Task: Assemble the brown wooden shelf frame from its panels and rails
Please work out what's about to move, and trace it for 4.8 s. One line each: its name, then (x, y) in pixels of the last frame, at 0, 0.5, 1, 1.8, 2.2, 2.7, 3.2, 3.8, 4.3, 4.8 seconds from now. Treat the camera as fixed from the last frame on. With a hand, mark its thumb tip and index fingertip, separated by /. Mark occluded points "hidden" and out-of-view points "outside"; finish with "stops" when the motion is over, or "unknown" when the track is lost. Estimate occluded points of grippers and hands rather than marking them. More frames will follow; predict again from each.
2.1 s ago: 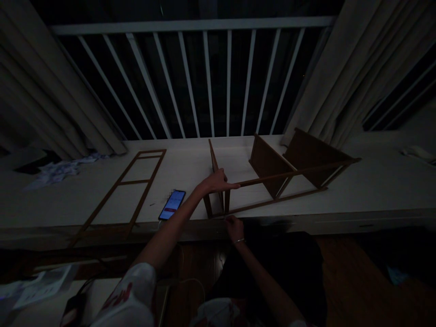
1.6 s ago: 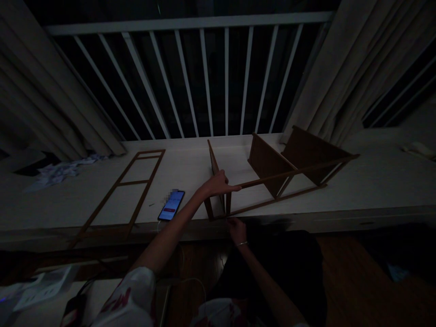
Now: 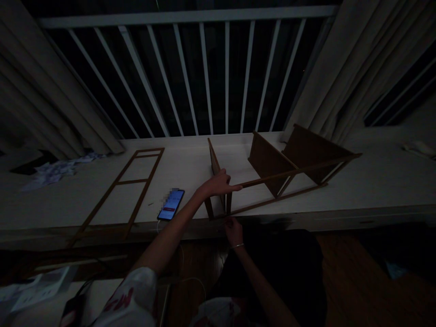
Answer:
right hand: (227, 225)/(225, 220) (227, 225)/(228, 223) (226, 224)/(226, 222) (227, 223)/(225, 220) (229, 220)/(227, 218) (230, 220)/(233, 216) (232, 221)/(237, 214) (230, 222)/(230, 219) stops

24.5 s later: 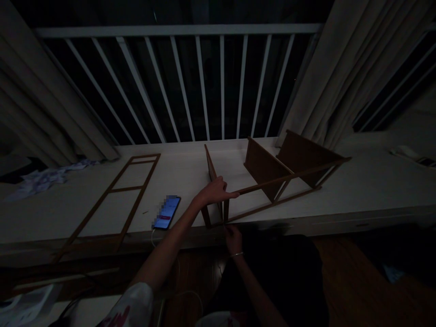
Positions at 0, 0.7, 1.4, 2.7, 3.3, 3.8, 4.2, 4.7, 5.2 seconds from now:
right hand: (227, 229)/(226, 228) (227, 231)/(224, 227) (224, 231)/(222, 227) (229, 227)/(231, 220) (227, 230)/(227, 224) (228, 230)/(227, 226) stops

